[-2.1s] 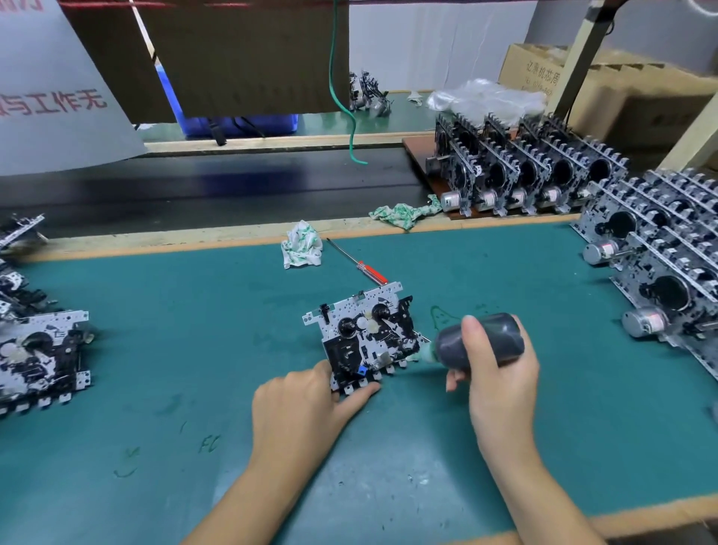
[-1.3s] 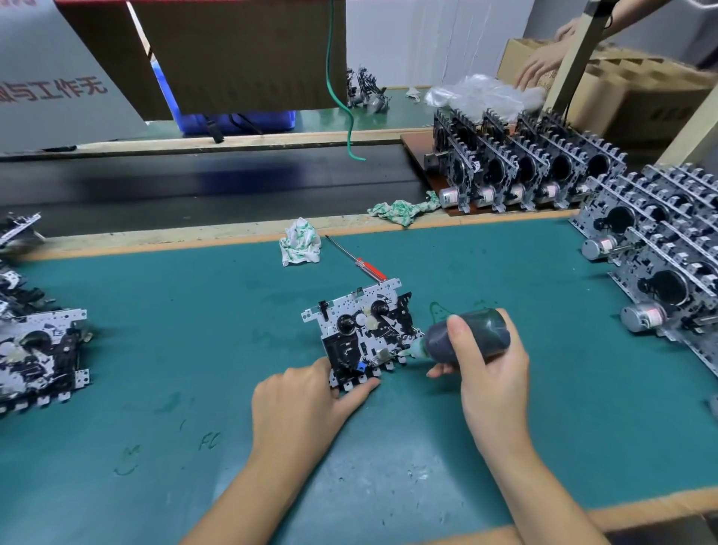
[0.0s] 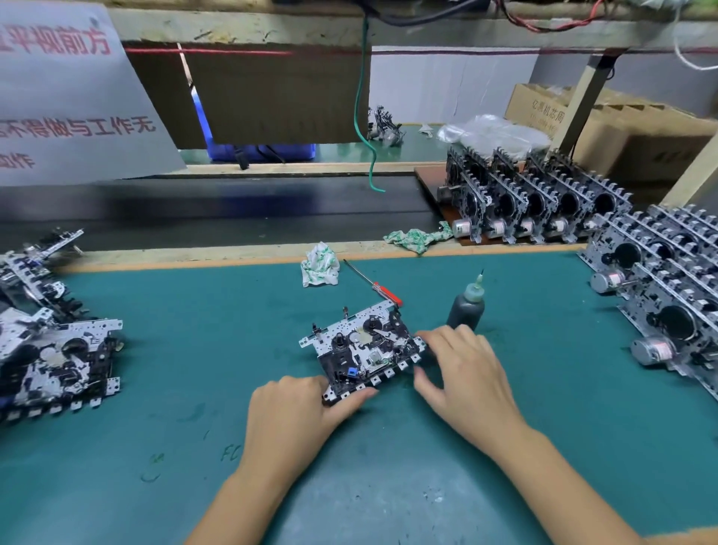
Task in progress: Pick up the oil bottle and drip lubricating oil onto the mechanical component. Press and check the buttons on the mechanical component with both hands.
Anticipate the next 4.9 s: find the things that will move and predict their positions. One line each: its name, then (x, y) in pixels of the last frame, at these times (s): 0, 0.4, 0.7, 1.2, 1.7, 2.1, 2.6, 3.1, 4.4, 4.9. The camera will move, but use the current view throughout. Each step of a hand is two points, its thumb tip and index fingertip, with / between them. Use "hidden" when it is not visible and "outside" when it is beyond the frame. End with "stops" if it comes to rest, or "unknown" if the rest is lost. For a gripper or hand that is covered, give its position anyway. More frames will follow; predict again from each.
metal cassette mechanism with motor: (365, 349) (382, 394) (387, 403) (410, 410) (413, 412) (412, 409) stops
left hand: (380, 390)/(300, 416) (335, 358)/(316, 435) (344, 368)/(306, 431) (432, 412)/(433, 382) (403, 385)/(430, 375) (402, 378)/(428, 373) (404, 377)/(429, 372) (403, 376)/(429, 371) (406, 372)/(432, 367) (387, 378)/(385, 374)
right hand: (417, 371)/(417, 345) (421, 347)/(448, 377) (433, 358)/(453, 387) (413, 422)/(405, 375) (410, 418)/(407, 381) (407, 423)/(403, 383) (441, 417)/(444, 410) (406, 416)/(409, 364) (429, 422)/(435, 401) (414, 386)/(451, 393)

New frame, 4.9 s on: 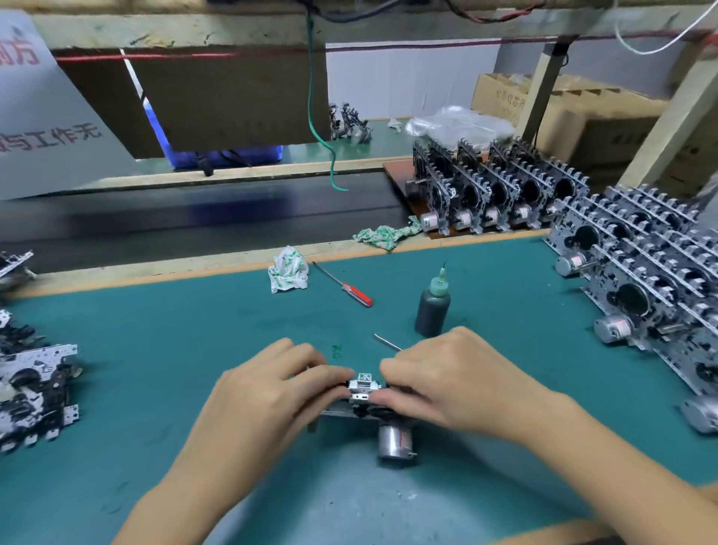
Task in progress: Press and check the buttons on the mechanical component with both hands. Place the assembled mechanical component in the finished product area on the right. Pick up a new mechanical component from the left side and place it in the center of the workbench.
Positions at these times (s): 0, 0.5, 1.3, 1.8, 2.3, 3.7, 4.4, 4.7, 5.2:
metal cassette mechanism with motor: (372, 407) (695, 400) (603, 383) (603, 383) (597, 366) (695, 379) hidden hidden hidden
left hand: (347, 382)/(349, 378) (710, 330)/(712, 324) (481, 347)/(487, 323) (285, 404)/(297, 403) (502, 344)/(512, 354) (659, 398)/(624, 331) (81, 476)/(109, 450) outside outside
right hand: (376, 387)/(415, 390) outside (480, 343)/(502, 353) (282, 396)/(302, 394) (544, 410)/(554, 390) outside (128, 429)/(132, 418) outside outside

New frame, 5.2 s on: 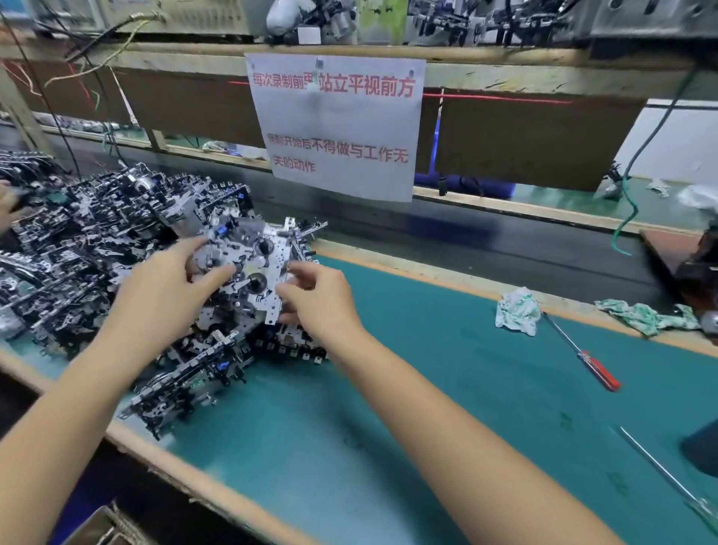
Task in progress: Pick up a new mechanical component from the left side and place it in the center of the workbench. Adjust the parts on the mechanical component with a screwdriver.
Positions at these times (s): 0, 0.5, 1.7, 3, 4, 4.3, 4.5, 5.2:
metal cassette mechanism with motor: (247, 270) (535, 349) (630, 506) (658, 473) (555, 439) stops
green-handled screwdriver: (679, 485) (679, 485) (679, 485) hidden (704, 537) outside outside outside
left hand: (237, 260)/(209, 225) (516, 379)/(521, 338) outside/(649, 432) (594, 425)/(591, 445) (547, 372)/(600, 425) (538, 373)/(603, 433) stops
right hand: (280, 288)/(282, 267) (572, 381)/(552, 375) outside/(705, 511) (668, 533)/(597, 449) (635, 449)/(647, 485) (607, 456)/(646, 515) (603, 464)/(634, 522) (603, 473)/(640, 530)

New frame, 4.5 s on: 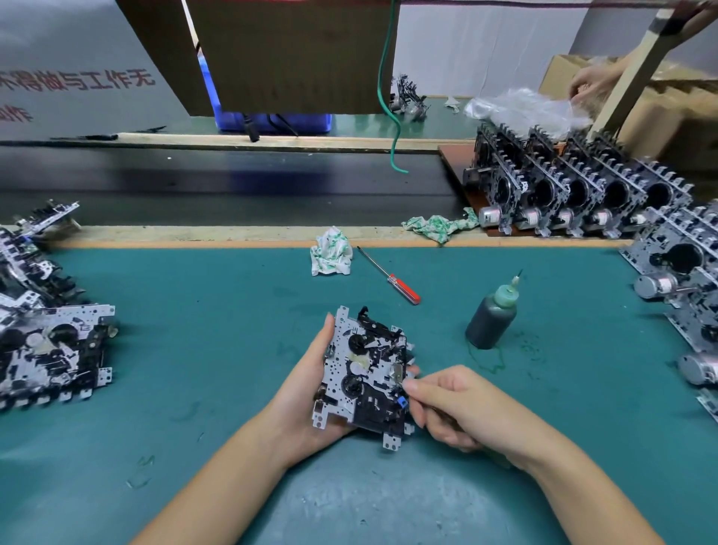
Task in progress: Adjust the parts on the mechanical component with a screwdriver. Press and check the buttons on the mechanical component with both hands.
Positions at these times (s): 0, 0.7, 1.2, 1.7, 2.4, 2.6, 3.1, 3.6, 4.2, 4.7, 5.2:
metal cassette mechanism with motor: (365, 376) (365, 376) (365, 376) (367, 376) (362, 359) (360, 358) (363, 379) (360, 360) (362, 393) (360, 440) (396, 405)
green-handled screwdriver: (466, 433) (468, 434) (470, 442) (477, 436) (484, 398) (480, 402) (451, 411) (470, 378) hidden hidden (501, 418)
left hand: (336, 318)/(400, 351) (338, 316)/(400, 351) (344, 317)/(399, 350) (346, 317)/(399, 349) (299, 305)/(388, 345) (300, 304)/(387, 343) (325, 310)/(399, 353) (307, 304)/(388, 339) (341, 322)/(396, 360) (345, 335)/(362, 423) (401, 502)/(331, 444)
right hand: (399, 381)/(420, 426) (398, 390)/(423, 431) (397, 381)/(432, 441) (393, 379)/(450, 429) (442, 338)/(444, 371) (439, 342)/(436, 376) (419, 369)/(417, 328) (442, 349)/(442, 361) (417, 391)/(404, 333) (403, 480)/(437, 427) (425, 455)/(469, 438)

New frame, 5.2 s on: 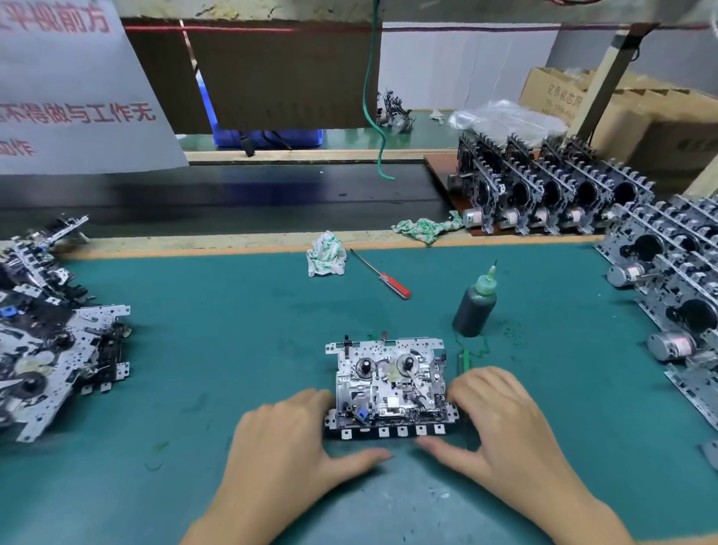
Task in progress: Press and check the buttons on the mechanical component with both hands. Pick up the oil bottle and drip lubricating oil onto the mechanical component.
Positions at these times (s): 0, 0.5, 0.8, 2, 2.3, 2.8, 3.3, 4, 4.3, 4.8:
dark oil bottle with green nozzle: (476, 307) (476, 307) (476, 307) (476, 307) (476, 307) (476, 307) (476, 307) (476, 307) (476, 307) (492, 297)
metal cassette mechanism with motor: (389, 385) (393, 387) (393, 387) (400, 397) (397, 398) (396, 397) (397, 396) (395, 396) (384, 358) (388, 337)
left hand: (395, 464)/(331, 424) (392, 446)/(324, 435) (367, 433)/(317, 442) (389, 486)/(325, 459) (379, 472)/(325, 458) (380, 463)/(322, 453) (395, 458)/(326, 444) (392, 455)/(330, 455) (394, 415)/(328, 405) (394, 384)/(340, 385)
right hand: (417, 428)/(457, 414) (417, 426)/(455, 412) (416, 437)/(452, 412) (415, 433)/(464, 423) (425, 428)/(463, 419) (421, 434)/(460, 424) (419, 441)/(460, 428) (421, 432)/(459, 421) (456, 342)/(467, 331) (484, 288)/(488, 280)

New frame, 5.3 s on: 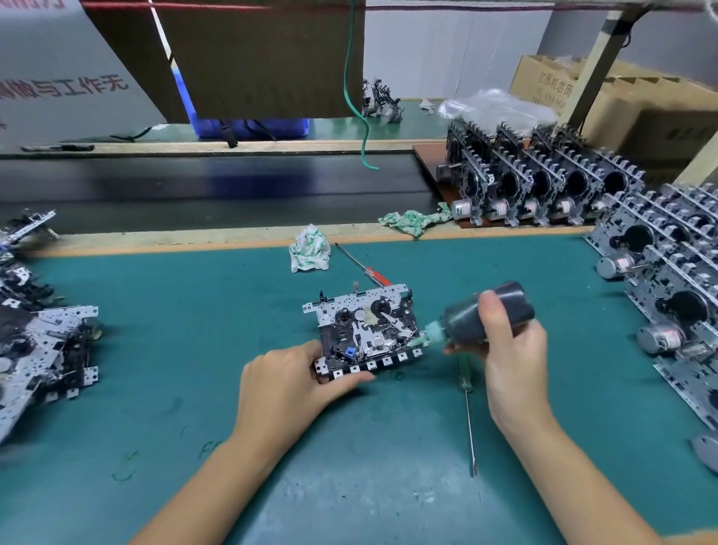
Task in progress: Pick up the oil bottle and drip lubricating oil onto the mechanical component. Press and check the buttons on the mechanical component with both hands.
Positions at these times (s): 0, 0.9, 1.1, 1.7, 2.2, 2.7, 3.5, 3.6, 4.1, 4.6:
dark oil bottle with green nozzle: (482, 316) (465, 322) (467, 323) (490, 302) (480, 297) (472, 301) (479, 288) stops
metal cassette mechanism with motor: (365, 331) (364, 330) (364, 330) (366, 331) (367, 333) (344, 339) (439, 364) (434, 362) (400, 369) (386, 374)
left hand: (372, 375)/(307, 384) (371, 378)/(308, 388) (371, 379)/(310, 389) (371, 379)/(306, 388) (371, 377)/(306, 386) (349, 389)/(277, 393) (437, 447)/(456, 348) (434, 445)/(444, 330) (377, 436)/(420, 335) (366, 428)/(389, 329)
right hand: (466, 288)/(471, 305) (460, 313)/(457, 315) (461, 312)/(458, 317) (485, 295)/(490, 290) (464, 300)/(486, 284) (468, 292)/(504, 272) (455, 296)/(434, 317) (459, 298)/(431, 324) (435, 303)/(420, 325) (430, 327)/(431, 345)

